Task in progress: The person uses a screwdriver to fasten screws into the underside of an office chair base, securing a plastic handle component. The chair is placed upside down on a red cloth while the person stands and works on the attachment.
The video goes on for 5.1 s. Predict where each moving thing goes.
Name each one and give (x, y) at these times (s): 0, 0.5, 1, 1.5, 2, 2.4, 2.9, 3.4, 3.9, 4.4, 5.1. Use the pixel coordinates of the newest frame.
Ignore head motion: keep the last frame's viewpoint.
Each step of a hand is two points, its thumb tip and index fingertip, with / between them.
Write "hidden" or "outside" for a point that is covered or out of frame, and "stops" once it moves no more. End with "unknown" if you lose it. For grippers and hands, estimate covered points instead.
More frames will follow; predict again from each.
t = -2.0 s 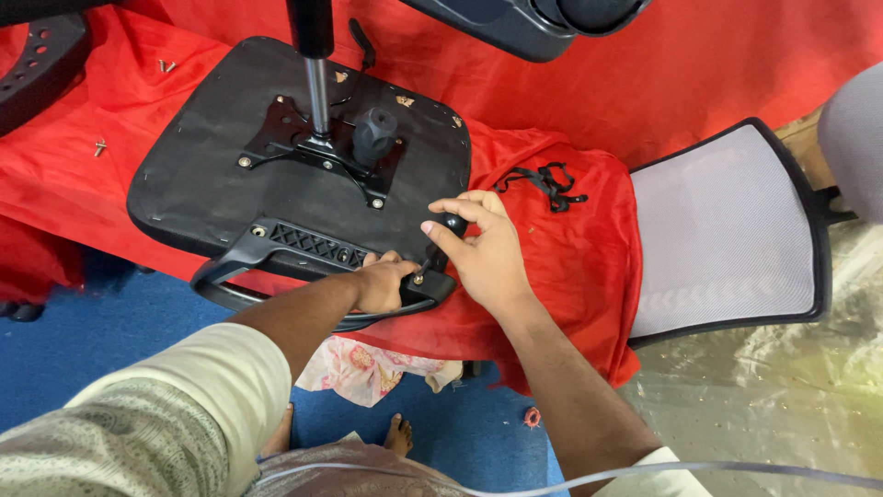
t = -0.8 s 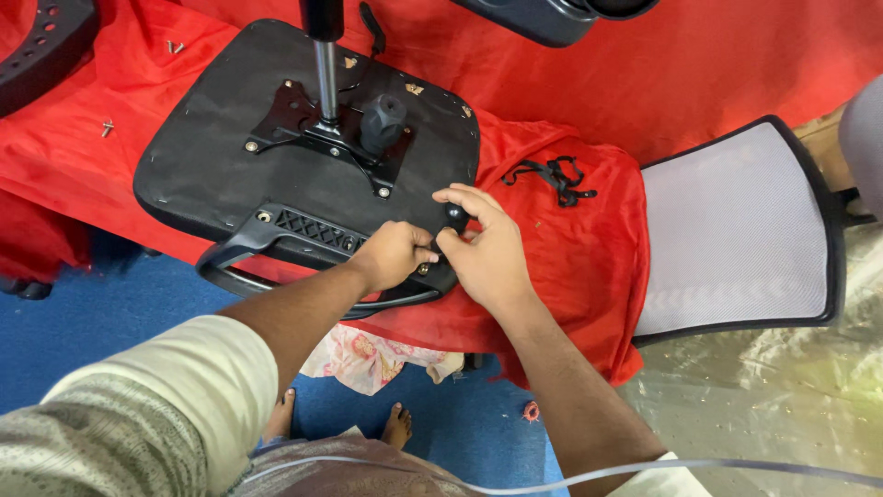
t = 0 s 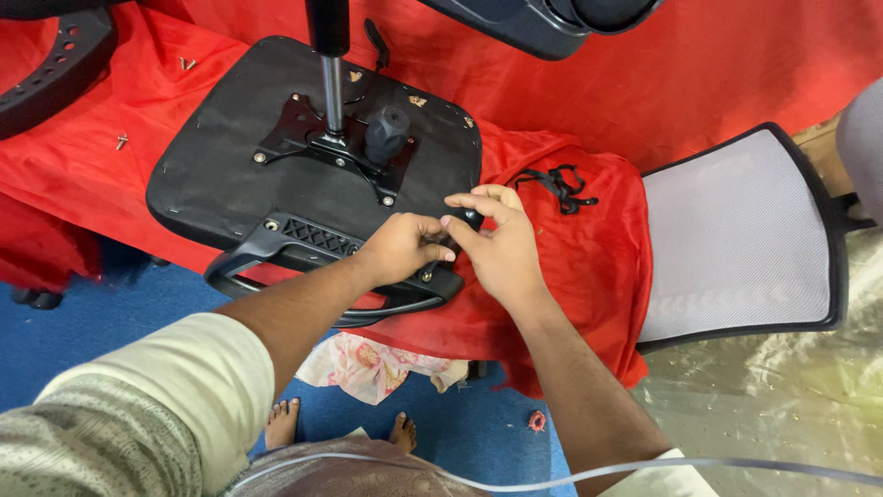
left hand: (452, 256)/(457, 242) (449, 252)/(442, 248) (426, 234)/(458, 211) (451, 248)/(456, 229) (426, 269)/(437, 244) (404, 283)/(426, 268) (403, 298)/(424, 269) (400, 304)/(425, 272) (399, 304)/(420, 271) (399, 303)/(426, 270) (414, 273)/(417, 268)
right hand: (450, 224)/(452, 203) (457, 231)/(452, 191) (457, 226)/(456, 186) (461, 222)/(464, 185) (466, 224)/(477, 179) (438, 231)/(443, 201) (430, 237)/(442, 212) (445, 235)/(441, 196) (453, 236)/(448, 196) (448, 228)/(456, 187) (440, 230)/(446, 189)

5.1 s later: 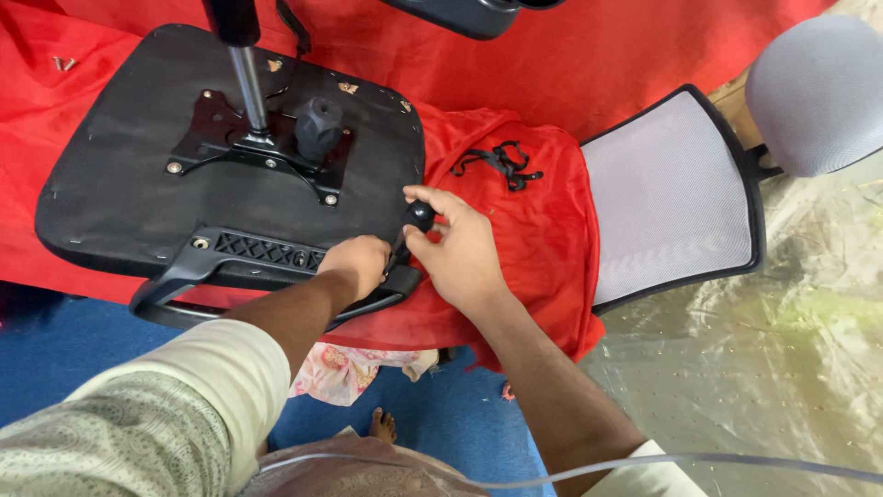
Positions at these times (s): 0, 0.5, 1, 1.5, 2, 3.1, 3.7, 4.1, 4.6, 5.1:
black-handled screwdriver: (415, 224) (412, 222) (410, 228) (416, 223) (414, 227) (406, 221) (403, 214) (396, 214) stops
left hand: (380, 272)/(383, 266) (384, 282)/(378, 273) (378, 286)/(380, 284) (379, 291)/(379, 280) (376, 291)/(375, 282) (382, 286)/(385, 272) (380, 284)/(379, 275) (380, 290)/(375, 277) (371, 289)/(376, 286) (382, 284)/(388, 267)
right hand: (406, 231)/(406, 187) (399, 230)/(399, 187) (387, 237)/(388, 210) (394, 232)/(399, 200) (395, 235)/(386, 193) (394, 230)/(386, 187) (391, 223)/(383, 183) (381, 222)/(376, 185) (368, 225)/(371, 195) (367, 225)/(368, 197)

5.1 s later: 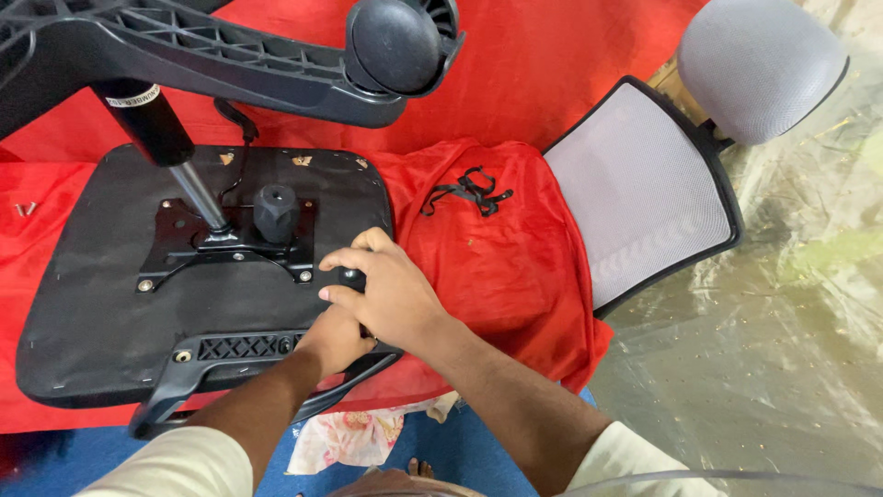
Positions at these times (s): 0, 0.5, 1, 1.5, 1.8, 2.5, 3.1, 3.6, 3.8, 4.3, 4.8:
black-handled screwdriver: (353, 282) (359, 275) (360, 272) (364, 266) (362, 272) (369, 271) (363, 274) (367, 271) (367, 268) (372, 270) (361, 271)
right hand: (331, 297)/(328, 269) (338, 289)/(337, 257) (350, 285)/(338, 247) (360, 278)/(345, 239) (340, 283)/(340, 255) (353, 283)/(346, 250) (340, 286)/(337, 254) (345, 281)/(349, 258) (352, 279)/(346, 245) (351, 281)/(349, 256) (341, 286)/(339, 260)

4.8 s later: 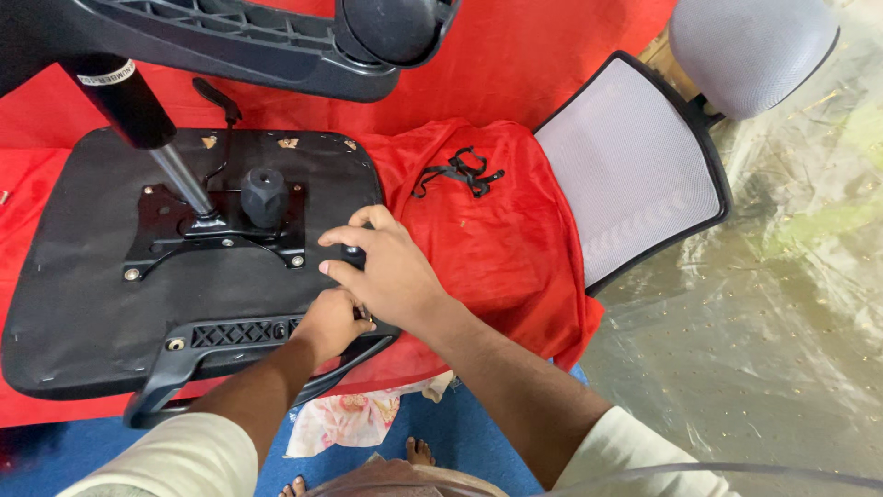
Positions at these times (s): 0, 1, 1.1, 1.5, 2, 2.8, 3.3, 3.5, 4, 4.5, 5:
black-handled screwdriver: (355, 257) (342, 260) (338, 261) (351, 259) (355, 259) (356, 262) (351, 257) (352, 258) (348, 269) (349, 276) (362, 281)
left hand: (370, 329)/(362, 320) (368, 325)/(369, 309) (370, 321)/(374, 301) (372, 328)/(364, 312) (366, 329)/(366, 319) (372, 328)/(365, 320) (373, 325)/(376, 315) (373, 324)/(376, 315) (374, 330)/(365, 322) (374, 341)/(367, 329) (387, 341)/(379, 328)
right hand: (334, 273)/(331, 246) (332, 272)/(318, 234) (325, 273)/(314, 236) (345, 272)/(326, 230) (341, 274)/(332, 235) (343, 278)/(334, 240) (340, 270)/(331, 232) (331, 270)/(338, 247) (338, 280)/(320, 245) (345, 291)/(320, 258) (355, 294)/(334, 256)

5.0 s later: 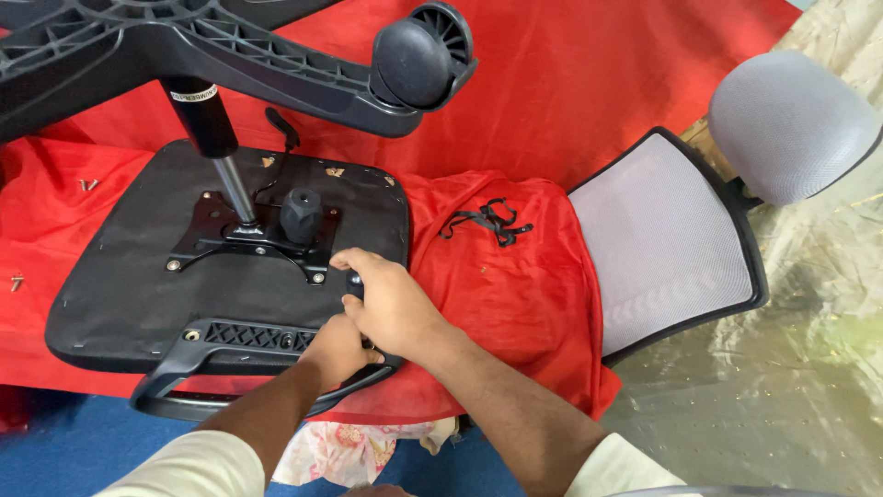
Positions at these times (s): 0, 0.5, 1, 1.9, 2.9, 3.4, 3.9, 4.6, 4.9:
black-handled screwdriver: (355, 287) (371, 301) (374, 295) (367, 278) (366, 284) (367, 282) (367, 280) (371, 281) (378, 280)
right hand: (346, 298)/(334, 259) (362, 319)/(348, 277) (360, 307)/(351, 274) (343, 281)/(349, 258) (353, 288)/(348, 255) (357, 287)/(352, 247) (351, 294)/(358, 255) (362, 287)/(352, 255) (358, 290)/(364, 261)

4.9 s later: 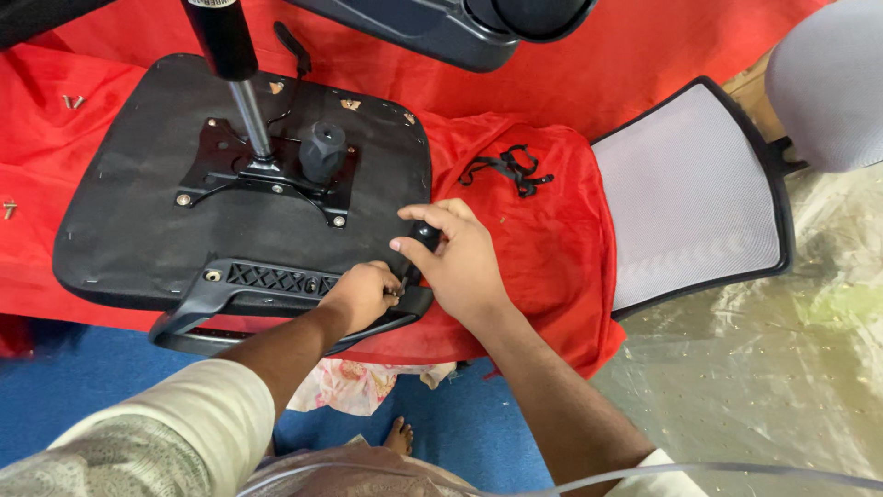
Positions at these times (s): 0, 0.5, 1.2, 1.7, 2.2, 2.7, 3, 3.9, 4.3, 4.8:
black-handled screwdriver: (422, 240) (424, 236) (439, 234) (434, 240) (430, 242) (430, 243) (427, 243) (418, 246) (414, 250) (422, 246)
right hand: (401, 251)/(407, 219) (403, 245)/(408, 217) (430, 243)/(430, 200) (424, 253)/(419, 211) (413, 252)/(410, 214) (413, 254)/(411, 218) (402, 242)/(408, 217) (398, 257)/(399, 224) (388, 252)/(401, 235) (397, 242)/(410, 221)

